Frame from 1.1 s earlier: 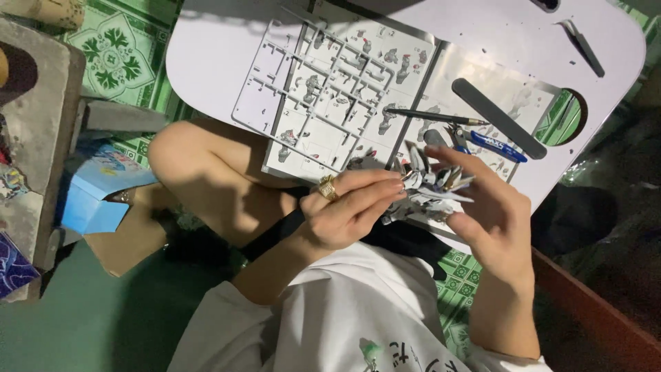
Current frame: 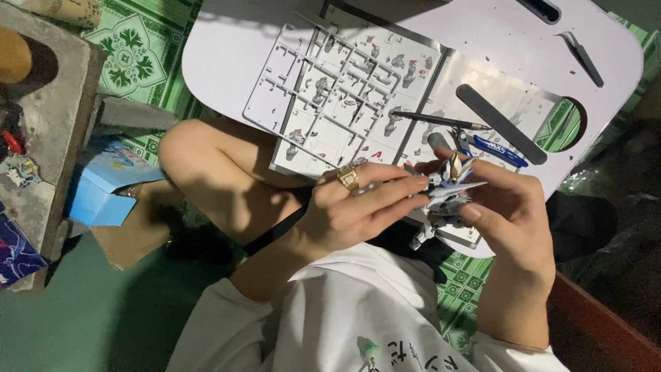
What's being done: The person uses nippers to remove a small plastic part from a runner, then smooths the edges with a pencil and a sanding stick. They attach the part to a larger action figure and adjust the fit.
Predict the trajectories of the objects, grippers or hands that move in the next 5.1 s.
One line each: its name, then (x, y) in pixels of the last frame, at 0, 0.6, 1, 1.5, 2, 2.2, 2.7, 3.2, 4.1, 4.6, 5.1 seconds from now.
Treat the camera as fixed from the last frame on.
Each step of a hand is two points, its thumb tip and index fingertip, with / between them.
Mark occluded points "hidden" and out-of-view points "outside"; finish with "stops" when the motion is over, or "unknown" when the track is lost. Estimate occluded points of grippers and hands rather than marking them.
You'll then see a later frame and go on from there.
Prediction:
white and blue robot action figure: (442, 198) (440, 178) (441, 169) (431, 155) (425, 152) (435, 141) (450, 131) (455, 130) (457, 132) (452, 129) (450, 124)
left hand: (419, 196)/(422, 181) (408, 189)/(406, 168) (423, 184)/(423, 161) (409, 158)/(409, 144) (407, 147)/(406, 137) (419, 135)/(415, 110) (433, 128)/(428, 116) (434, 133)/(434, 95) (432, 133)/(431, 120) (424, 127)/(429, 115) (422, 131)/(422, 103)
right hand: (465, 214)/(452, 160) (472, 188)/(451, 145) (444, 198)/(422, 126) (450, 168)/(446, 168) (445, 164)/(443, 150) (458, 152)/(452, 138) (470, 150)/(466, 125) (483, 129)/(482, 128) (491, 131)/(494, 106) (493, 127)/(496, 111) (487, 134)/(499, 111)

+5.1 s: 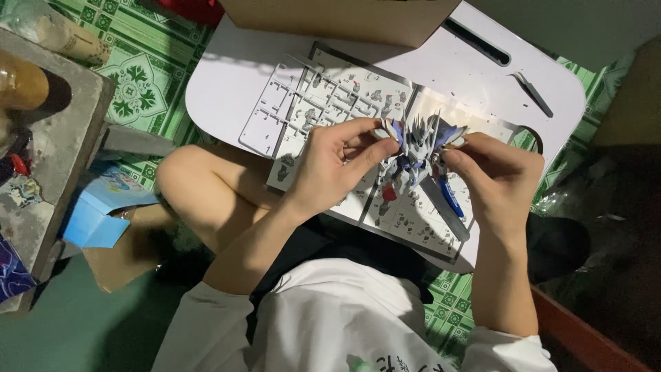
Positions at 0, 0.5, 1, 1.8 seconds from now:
white and blue robot action figure: (416, 149) (420, 144) (426, 144) (443, 84)
left hand: (393, 151)/(392, 131) (406, 135)/(399, 130) (407, 143)/(399, 147) (417, 78)/(416, 52)
right hand: (448, 158)/(455, 140) (442, 132)/(440, 146) (451, 146)/(439, 152) (477, 77)/(459, 78)

